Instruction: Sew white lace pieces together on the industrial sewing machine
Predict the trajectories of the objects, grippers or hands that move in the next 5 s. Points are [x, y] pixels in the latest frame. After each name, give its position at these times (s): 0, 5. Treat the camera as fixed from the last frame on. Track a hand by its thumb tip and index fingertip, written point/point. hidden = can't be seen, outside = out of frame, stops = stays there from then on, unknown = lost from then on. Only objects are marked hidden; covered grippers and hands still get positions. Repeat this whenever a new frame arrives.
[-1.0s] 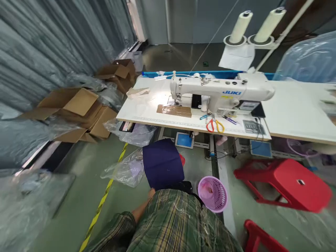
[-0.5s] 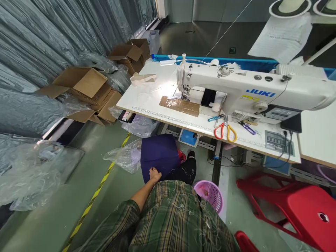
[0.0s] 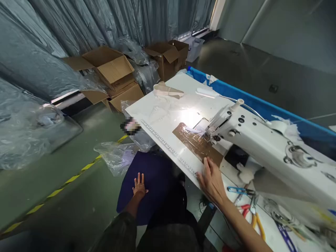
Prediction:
white lace bundle: [164, 111] [169, 105]
left hand: [148, 191]/[145, 175] [162, 105]/[161, 104]
right hand: [200, 175]/[205, 161] [188, 150]/[185, 144]

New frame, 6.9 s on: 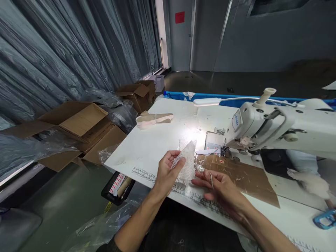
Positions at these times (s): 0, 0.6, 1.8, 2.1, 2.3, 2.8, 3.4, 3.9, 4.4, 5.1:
white lace bundle: [186, 162] [193, 166] [183, 155] [184, 159] [187, 156] [184, 152] [178, 142] [158, 107] stops
stack of pale pink fabric pieces: [154, 120] [154, 120] [154, 120] [154, 120] [154, 120] [154, 120] [154, 120] [154, 120] [156, 121] [187, 134]
small white fabric strip: [208, 151] [208, 151] [208, 151] [208, 151] [208, 151] [208, 151] [208, 151] [208, 151] [208, 151] [202, 163]
short white tie string: [212, 181] [198, 167] hidden hidden hidden hidden hidden hidden hidden hidden
left hand: [187, 159]/[182, 155] [186, 162]/[190, 166] [191, 160]/[190, 165] [191, 163]/[190, 169] [187, 164]/[191, 167] [179, 154]/[186, 150] [177, 135]/[177, 137] [145, 110]/[145, 109] [157, 123]/[159, 116] [191, 130]/[190, 123]
right hand: [202, 171]/[199, 178] [190, 159]/[191, 166] [205, 174]/[200, 178] [201, 180]/[200, 180] [195, 180]/[191, 182] [178, 150]/[178, 154] [169, 146]/[173, 143] unknown

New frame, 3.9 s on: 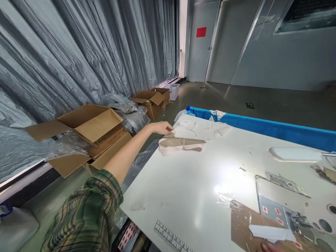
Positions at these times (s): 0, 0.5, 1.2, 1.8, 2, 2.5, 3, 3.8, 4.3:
stack of pale pink fabric pieces: [181, 145] [187, 148] [239, 184] [242, 178] stops
small white fabric strip: [272, 234] [272, 234] [273, 242] [282, 238] [302, 249] [299, 251] [304, 243] [307, 231] [310, 227]
left hand: [173, 132]/[172, 129] [192, 154]/[192, 143] [247, 179]/[246, 169] [267, 217]/[273, 216] [261, 200]/[261, 194] [301, 230]/[286, 214] [277, 205]/[279, 207] [278, 198]/[280, 201] [293, 218]/[281, 217]

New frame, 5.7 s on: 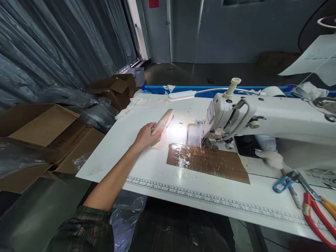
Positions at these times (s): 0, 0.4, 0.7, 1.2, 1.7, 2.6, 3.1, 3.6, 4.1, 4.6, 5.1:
stack of pale pink fabric pieces: [162, 126] [166, 134] [176, 149] [180, 162] [177, 158] [167, 151] [167, 151] [153, 147] [151, 148] [159, 149] [159, 149]
thin white rubber band: hidden [166, 134] [175, 147] [179, 157] [169, 159] [149, 132] stops
left hand: [162, 132]/[157, 124] [164, 146]/[161, 133] [181, 180]/[175, 149] [171, 159]/[177, 156] [161, 160]/[159, 166] [140, 138]/[141, 132] [170, 158]/[159, 137] [145, 144]/[148, 134] [143, 137]/[145, 136] [159, 143]/[161, 145] [159, 147]/[157, 141]

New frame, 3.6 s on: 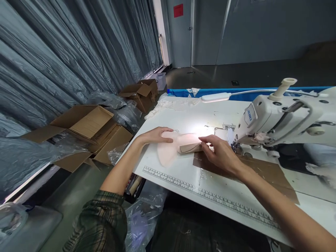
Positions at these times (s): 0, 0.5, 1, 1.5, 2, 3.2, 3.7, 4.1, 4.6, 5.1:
stack of pale pink fabric pieces: [180, 146] [177, 147] [185, 148] [185, 148] [186, 150] [188, 155] [186, 152] [184, 139] [179, 139] [179, 139]
left hand: [173, 142]/[174, 133] [171, 135]/[171, 134] [187, 142]/[188, 144] [186, 146]/[183, 141] [185, 148]/[185, 144] [183, 147]/[183, 139] [199, 171]/[198, 153] [186, 150]/[189, 139] [174, 129]/[173, 124] [166, 125]/[166, 122]
right hand: [203, 144]/[197, 139] [195, 147]/[194, 146] [197, 155]/[195, 155] [193, 152]/[196, 152] [197, 152]/[194, 145] [203, 175]/[201, 169] [207, 157]/[204, 153] [195, 138]/[192, 139] [239, 168]/[233, 161] [237, 168]/[231, 162]

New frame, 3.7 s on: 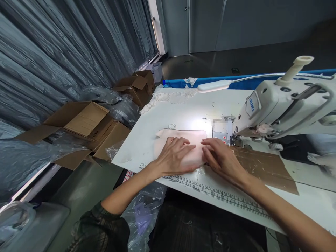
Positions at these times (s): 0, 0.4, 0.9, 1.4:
stack of pale pink fabric pieces: [184, 147] [181, 133] [177, 133] [177, 133]
left hand: [197, 167]/[195, 148] [184, 145]/[187, 133] [170, 124]/[169, 119] [161, 119]/[162, 116]
right hand: [205, 153]/[201, 148] [192, 132]/[189, 133] [238, 162]/[232, 155] [236, 162]/[230, 156]

